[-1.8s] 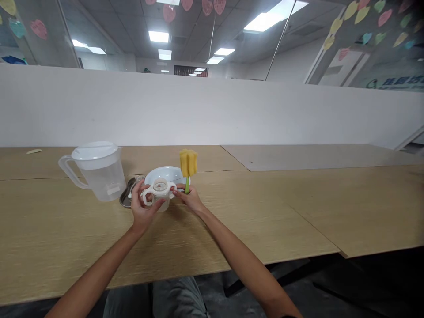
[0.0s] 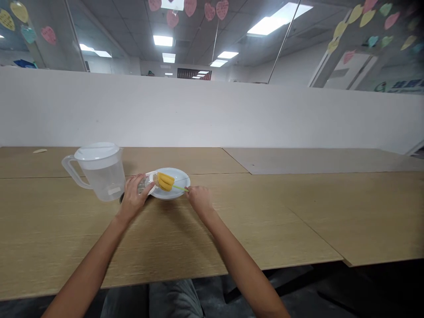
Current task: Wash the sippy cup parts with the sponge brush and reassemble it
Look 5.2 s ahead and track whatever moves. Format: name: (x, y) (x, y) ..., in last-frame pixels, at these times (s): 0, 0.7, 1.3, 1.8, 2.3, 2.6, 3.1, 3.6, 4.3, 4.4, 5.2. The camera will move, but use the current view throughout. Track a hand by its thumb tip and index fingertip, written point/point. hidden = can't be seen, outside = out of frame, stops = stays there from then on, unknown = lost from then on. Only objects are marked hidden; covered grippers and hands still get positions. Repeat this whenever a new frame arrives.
clear sippy cup with white handles: (146, 185) (150, 185) (165, 195) (151, 185) (145, 182) (143, 182) (146, 184) (152, 187) (152, 182) (150, 181) (165, 199)
yellow sponge brush with green handle: hidden (170, 187) (170, 197) (159, 186) (192, 173) (187, 174) (175, 179) (171, 184) (179, 179) (191, 173) (196, 175)
left hand: (146, 190)/(154, 184) (148, 191)/(158, 186) (160, 198)/(172, 197) (149, 191)/(158, 185) (144, 188)/(155, 181) (144, 187)/(152, 179) (146, 190)/(153, 184) (149, 193)/(161, 190) (151, 190)/(162, 184) (148, 190)/(160, 184) unknown

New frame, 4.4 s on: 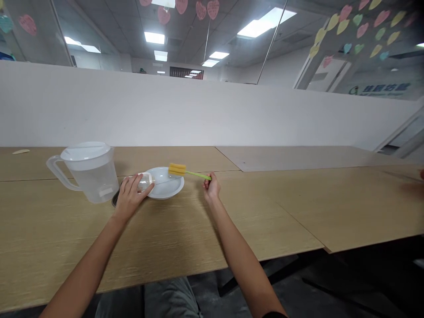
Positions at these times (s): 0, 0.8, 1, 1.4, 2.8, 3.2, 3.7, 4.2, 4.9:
clear sippy cup with white handles: (143, 181) (159, 198) (164, 204) (167, 205) stops
yellow sponge brush with green handle: (185, 172) (190, 174) (185, 178) (182, 183) (179, 175) stops
right hand: (212, 170)/(208, 176) (201, 177)/(200, 178) (193, 183)/(192, 185) (191, 189)/(190, 191) (190, 189)/(188, 191) (190, 190)/(188, 192) (191, 188)/(190, 190) (181, 182)/(180, 177) (186, 177)/(183, 176)

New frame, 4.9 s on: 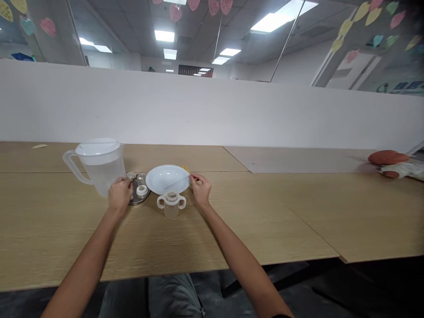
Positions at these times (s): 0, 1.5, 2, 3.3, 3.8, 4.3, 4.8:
clear valve insert with weighted straw: (132, 179) (154, 184) (157, 187) (162, 193) stops
left hand: (131, 183)/(132, 181) (157, 187)/(159, 186) (159, 189)/(161, 186) (162, 191)/(166, 187) stops
right hand: (192, 175)/(190, 174) (164, 233)/(165, 234) (159, 227)/(158, 229) (163, 205)/(157, 203) (162, 207)/(156, 203) (161, 208)/(160, 206) (165, 205)/(163, 205)

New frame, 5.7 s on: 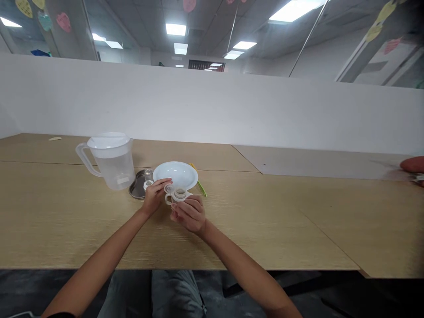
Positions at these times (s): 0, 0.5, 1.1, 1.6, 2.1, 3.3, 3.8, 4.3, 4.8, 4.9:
clear valve insert with weighted straw: (169, 189) (172, 189) (171, 186) (165, 183) (157, 179) (172, 168) (177, 169) (189, 158) (186, 178) (187, 178)
left hand: (168, 186)/(173, 183) (170, 187)/(175, 185) (168, 185)/(174, 184) (164, 185)/(169, 185) (160, 179)/(161, 174) (169, 165)/(173, 166) (174, 167)/(175, 168) (187, 163)/(187, 166) (191, 173)/(191, 179) (191, 172)/(190, 179)
right hand: (173, 207)/(171, 211) (176, 218)/(176, 222) (189, 224)/(190, 229) (217, 174)/(216, 176) (199, 179)/(196, 178) (194, 178)/(196, 173) (195, 177)/(196, 173) (198, 177)/(199, 174) (205, 175)/(204, 172) (208, 173)/(205, 171)

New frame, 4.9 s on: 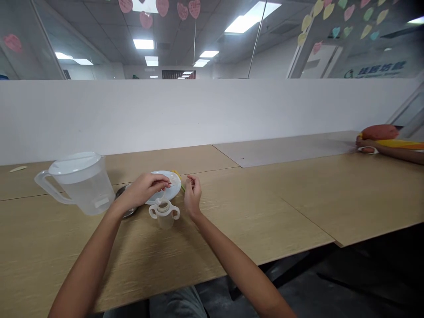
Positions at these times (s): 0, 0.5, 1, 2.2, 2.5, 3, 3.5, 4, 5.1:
white screw-on cup lid with spout: (131, 205) (131, 205) (131, 205) (120, 194) (170, 201) (180, 207) (174, 202) (169, 208) (163, 202)
clear valve insert with weighted straw: (166, 189) (174, 187) (167, 201) hidden hidden hidden hidden hidden hidden
left hand: (169, 182)/(171, 189) (170, 190)/(171, 197) (149, 198)/(154, 195) (117, 188)/(117, 188) (157, 206)/(160, 205) (170, 206)/(175, 206) (166, 195)/(171, 196) (161, 201)/(166, 201) (165, 214)/(157, 193)
right hand: (189, 179)/(187, 177) (184, 189)/(174, 184) (161, 203)/(160, 192) (163, 200)/(161, 189) (164, 210)/(169, 186) (168, 215)/(179, 190) (164, 206)/(170, 191) (161, 214)/(164, 199) (166, 199)/(167, 195)

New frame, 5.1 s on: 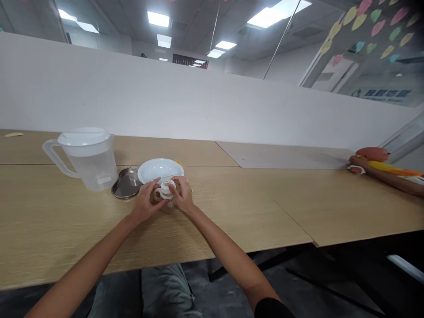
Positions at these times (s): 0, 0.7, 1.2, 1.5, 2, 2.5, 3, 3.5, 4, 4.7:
left hand: (166, 198)/(161, 178) (166, 198)/(162, 188) stops
right hand: (170, 184)/(170, 182) (172, 186)/(169, 182) (171, 185)/(170, 182) (173, 182)/(170, 182) (172, 181)/(170, 183) (188, 171)/(183, 177) (189, 169)/(188, 173) (188, 170)/(190, 177) (183, 172)/(184, 175) (176, 178)/(169, 174)

